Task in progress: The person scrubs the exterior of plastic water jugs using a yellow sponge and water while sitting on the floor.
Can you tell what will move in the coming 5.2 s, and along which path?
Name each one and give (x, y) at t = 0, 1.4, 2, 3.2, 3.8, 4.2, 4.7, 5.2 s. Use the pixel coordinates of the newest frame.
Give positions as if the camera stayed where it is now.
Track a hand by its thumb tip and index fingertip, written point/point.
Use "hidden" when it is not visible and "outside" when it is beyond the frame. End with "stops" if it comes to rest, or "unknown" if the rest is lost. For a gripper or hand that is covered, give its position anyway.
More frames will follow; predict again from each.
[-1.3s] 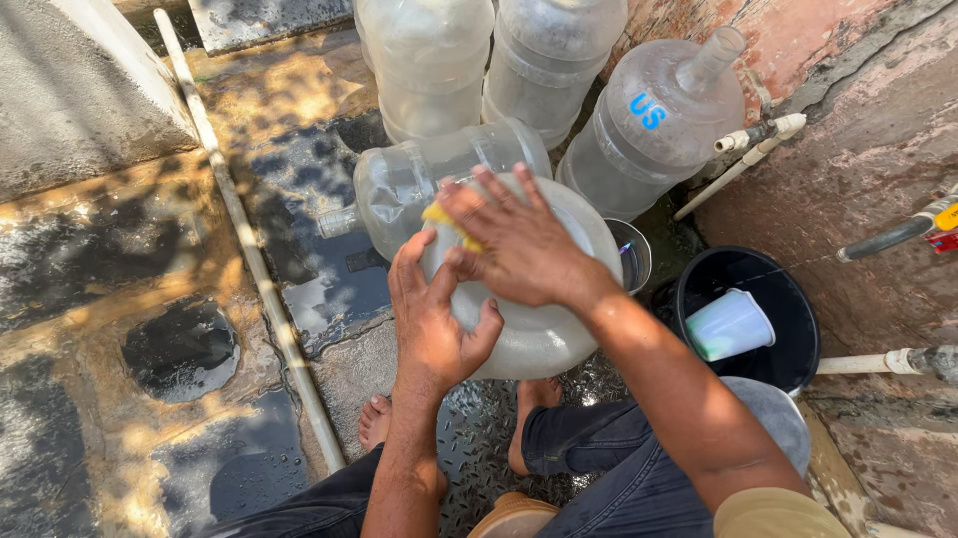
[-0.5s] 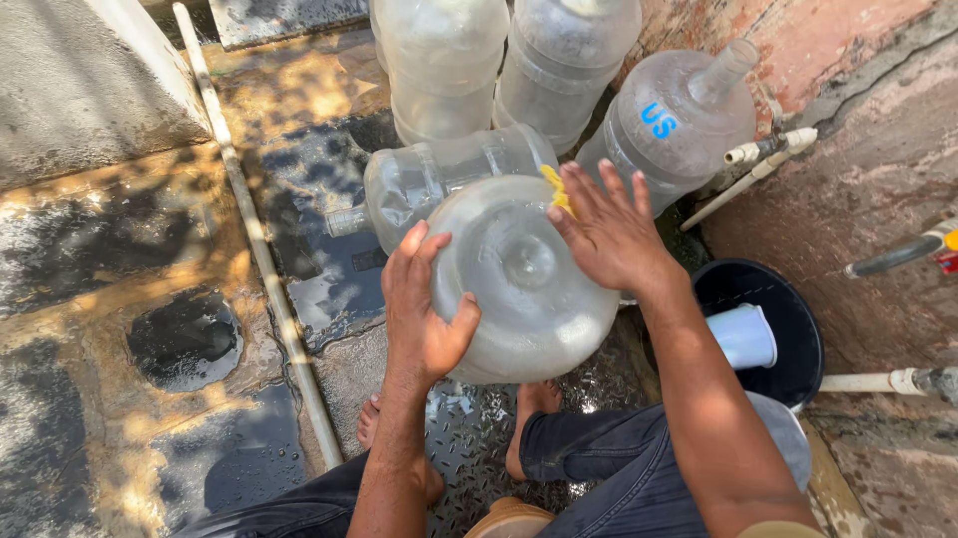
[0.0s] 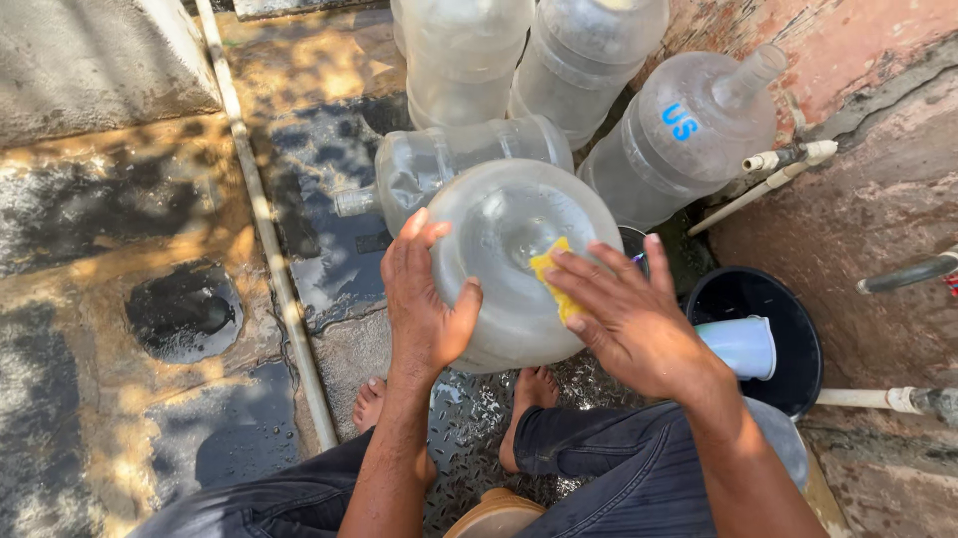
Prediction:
clear plastic water jug: (519, 269) (510, 260) (552, 279) (519, 273) (520, 275) (523, 281) (521, 278) (513, 275)
yellow sponge: (557, 278) (576, 223) (457, 217) (559, 245) (529, 225) (554, 207) (538, 284) (512, 278)
left hand: (471, 284)/(441, 224) (473, 280)/(452, 226) (517, 315)/(509, 278) (486, 304)/(476, 262) (489, 305)/(481, 270) (487, 311)/(484, 276) (478, 310)/(477, 273) (472, 304)/(469, 269)
right hand: (566, 315)/(550, 263) (583, 242)/(590, 200) (479, 242)/(461, 194) (554, 328)/(558, 256) (529, 299)/(532, 229) (521, 262)/(543, 196) (541, 324)/(534, 269) (502, 357)/(513, 270)

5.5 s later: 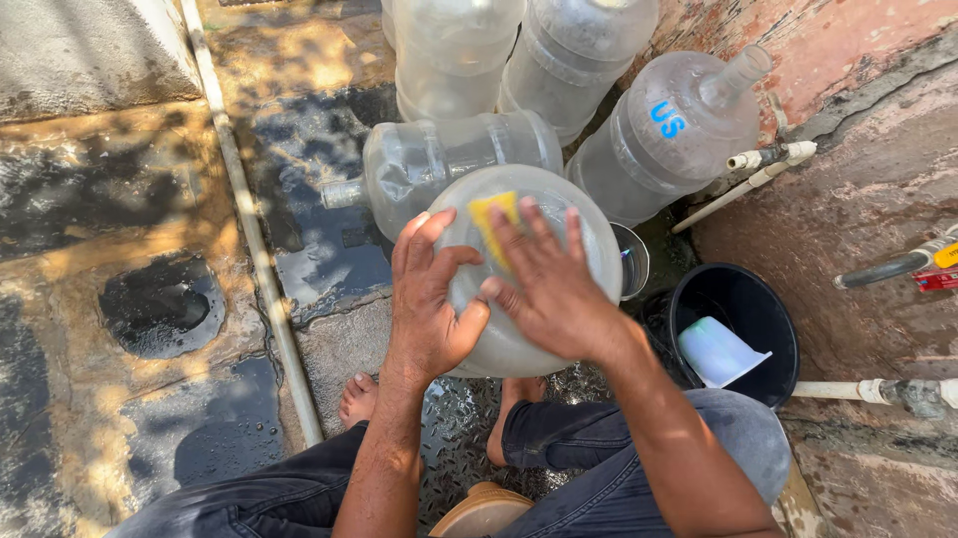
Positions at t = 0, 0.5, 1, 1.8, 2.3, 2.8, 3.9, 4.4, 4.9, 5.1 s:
clear plastic water jug: (519, 272) (505, 261) (512, 271) (500, 266) (515, 268) (514, 261) (542, 275) (523, 258) (504, 236) (516, 244)
yellow sponge: (495, 223) (490, 255) (537, 276) (444, 188) (500, 188) (459, 209) (501, 232) (721, 259) (592, 255) (587, 242)
left hand: (479, 300)/(475, 259) (460, 287)/(432, 227) (471, 296)/(436, 218) (467, 293)/(445, 238) (541, 354)/(536, 297) (543, 357)/(538, 298) (586, 380)/(589, 310) (562, 383)/(549, 303) (555, 348)/(516, 273) (571, 352)/(540, 275)
right hand: (483, 285)/(496, 208) (490, 341)/(494, 254) (529, 288)/(530, 259) (460, 257)/(473, 196) (500, 231)/(500, 179) (497, 241)/(478, 191) (541, 264)/(519, 215) (718, 267)/(723, 256) (599, 260)/(596, 251) (593, 261)/(592, 257)

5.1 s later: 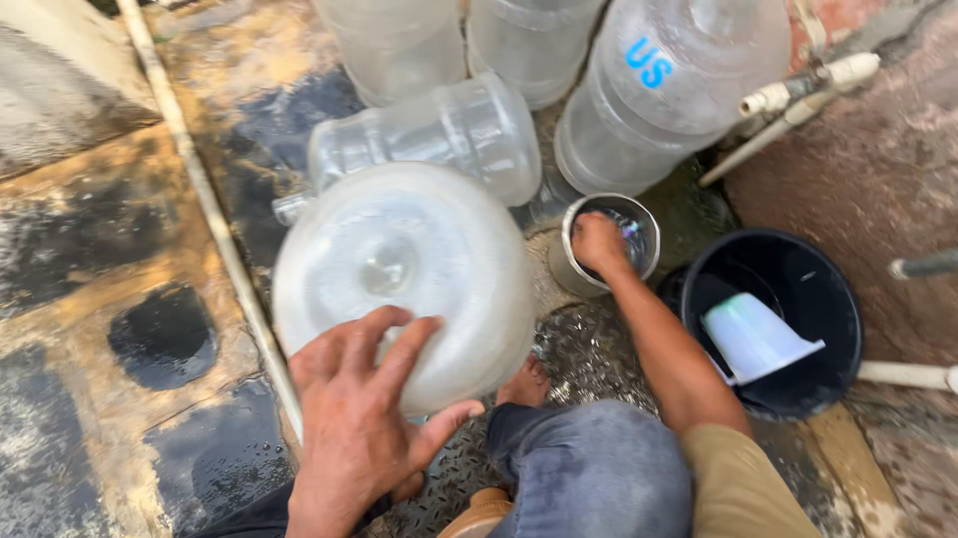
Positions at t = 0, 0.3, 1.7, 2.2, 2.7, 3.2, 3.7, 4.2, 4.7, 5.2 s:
clear plastic water jug: (401, 287) (413, 286) (435, 323) (425, 298) (474, 310) (464, 298) (435, 286) (435, 307) (409, 289) (401, 292)
yellow sponge: (559, 218) (483, 197) (443, 209) (486, 195) (356, 295) (501, 178) (495, 176) (410, 190) (463, 225) (457, 234)
left hand: (479, 412)/(434, 324) (476, 394)/(462, 293) (408, 342)/(361, 256) (402, 320)/(355, 250) (489, 421)/(459, 355) (494, 426)/(465, 346) (383, 325)/(313, 264) (384, 322)/(313, 248) (353, 311)/(283, 244) (350, 316)/(290, 241)
right hand: (579, 231)/(578, 226) (513, 246)/(500, 232) (441, 296)/(431, 214) (513, 260)/(499, 205) (418, 341)/(392, 261) (513, 252)/(510, 185) (500, 222)/(494, 161) (423, 242)/(421, 168) (440, 285)/(466, 184) (440, 300)/(451, 205)

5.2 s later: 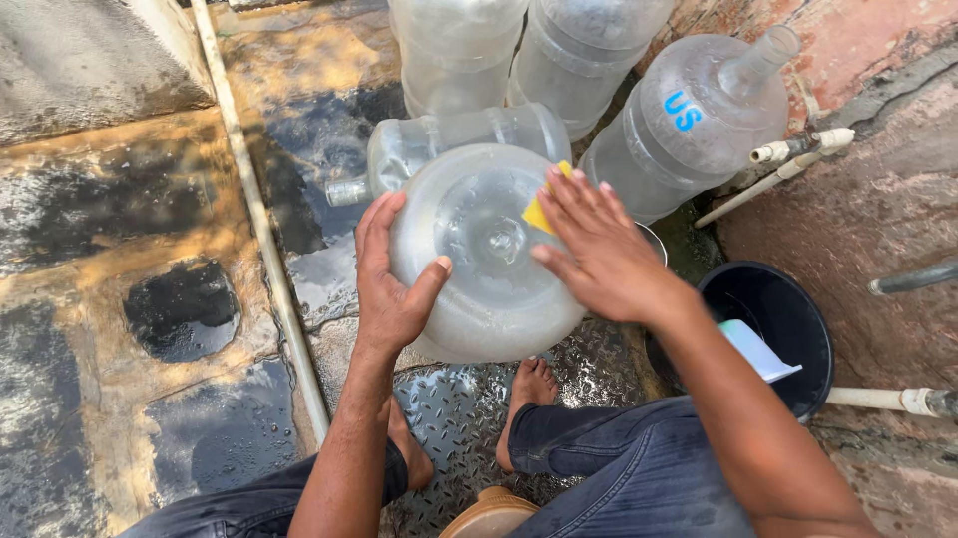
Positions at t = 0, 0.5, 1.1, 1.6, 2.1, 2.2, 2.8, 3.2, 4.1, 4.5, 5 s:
clear plastic water jug: (486, 254) (498, 252) (473, 228) (476, 239) (488, 263) (494, 266) (482, 259) (496, 276) (473, 290) (458, 272) (494, 281)
yellow sponge: (545, 205) (557, 244) (533, 233) (512, 224) (440, 208) (508, 163) (516, 191) (452, 172) (425, 180) (539, 267) (434, 210)
left hand: (440, 271)/(400, 200) (447, 266)/(409, 197) (421, 250)/(382, 184) (421, 249)/(386, 187) (445, 265)/(367, 187) (448, 269)/(375, 188) (442, 253)/(413, 229) (467, 304)/(427, 223) (443, 314)/(438, 277) (463, 278)/(444, 258) (471, 300)/(409, 200)
right hand: (527, 258)/(539, 183) (579, 248)/(564, 228) (608, 259)/(605, 249) (496, 292)/(494, 228) (455, 235)/(436, 168) (485, 184)/(497, 124) (510, 244)/(518, 184) (421, 230)/(412, 172) (449, 230)/(446, 173) (518, 326)/(546, 249) (440, 251)/(438, 186)

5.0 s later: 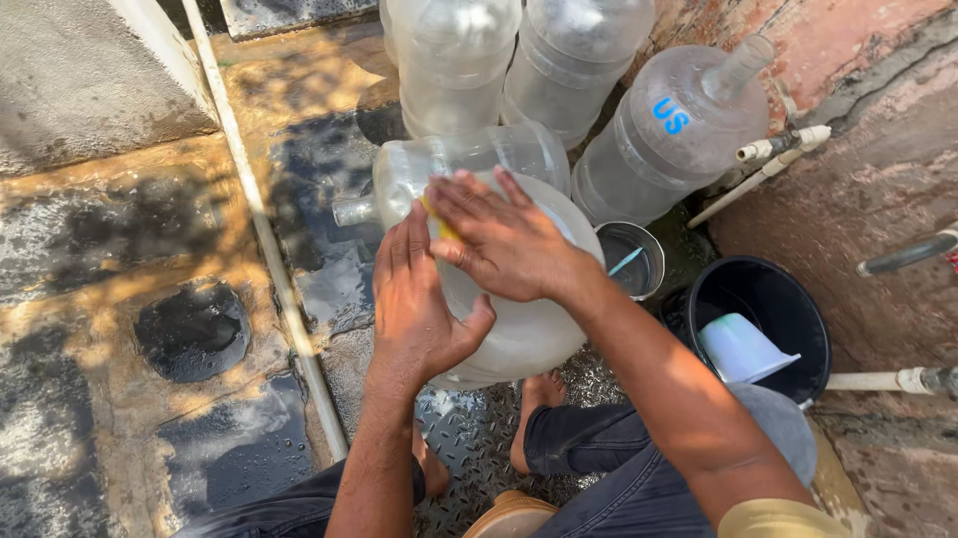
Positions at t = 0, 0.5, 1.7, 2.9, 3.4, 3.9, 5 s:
clear plastic water jug: (501, 281) (499, 281) (510, 290) (450, 287) (476, 293) (480, 292) (441, 287)
yellow sponge: (439, 217) (582, 233) (607, 239) (595, 223) (592, 213) (440, 262) (451, 262)
left hand: (479, 301)/(416, 205) (478, 286)/(440, 224) (362, 268)/(376, 271) (330, 307)/(323, 308) (337, 304)/(318, 310) (388, 304)/(372, 289) (489, 287)/(453, 250)
right hand: (446, 255)/(440, 194) (578, 266)/(594, 221) (595, 261)/(603, 216) (599, 231)/(604, 221) (588, 218)/(596, 213) (439, 313)/(447, 274) (531, 317)/(561, 297)

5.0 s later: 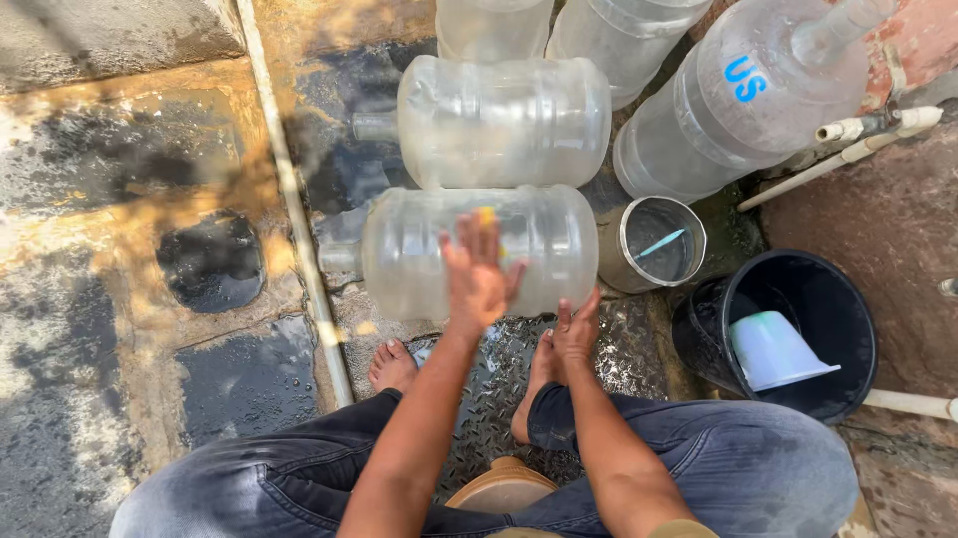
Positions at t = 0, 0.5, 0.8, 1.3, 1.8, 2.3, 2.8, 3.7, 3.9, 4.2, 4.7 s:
clear plastic water jug: (473, 251) (464, 237) (476, 246) (492, 238) (499, 243) (486, 240) (468, 244) (461, 245) (491, 247) (475, 248) (481, 248)
yellow sponge: (488, 227) (405, 212) (512, 241) (453, 213) (433, 207) (525, 241) (515, 235) (453, 201) (385, 197) (534, 236) (480, 215)
pale blue plastic mug: (777, 350) (777, 350) (777, 350) (777, 350) (777, 350) (777, 350) (766, 355) (663, 256) (800, 345) (766, 346) (766, 346)
left hand: (524, 260)/(493, 215) (421, 227)/(394, 194) (524, 267)/(510, 227) (475, 233)/(454, 197) (458, 223)/(434, 192) (542, 262)/(531, 222) (523, 255)/(517, 224) (473, 216)/(458, 182) (411, 205)/(382, 181) (548, 270)/(541, 226) (504, 240)/(482, 202)
right hand: (560, 296)/(595, 281) (568, 230)/(606, 218) (557, 265)/(600, 247) (578, 298)/(616, 264) (559, 300)/(612, 276) (742, 268)/(747, 255) (765, 389)/(748, 364) (691, 238)/(683, 204) (738, 268)/(771, 235) (562, 238)/(611, 224) (562, 295)/(608, 278)

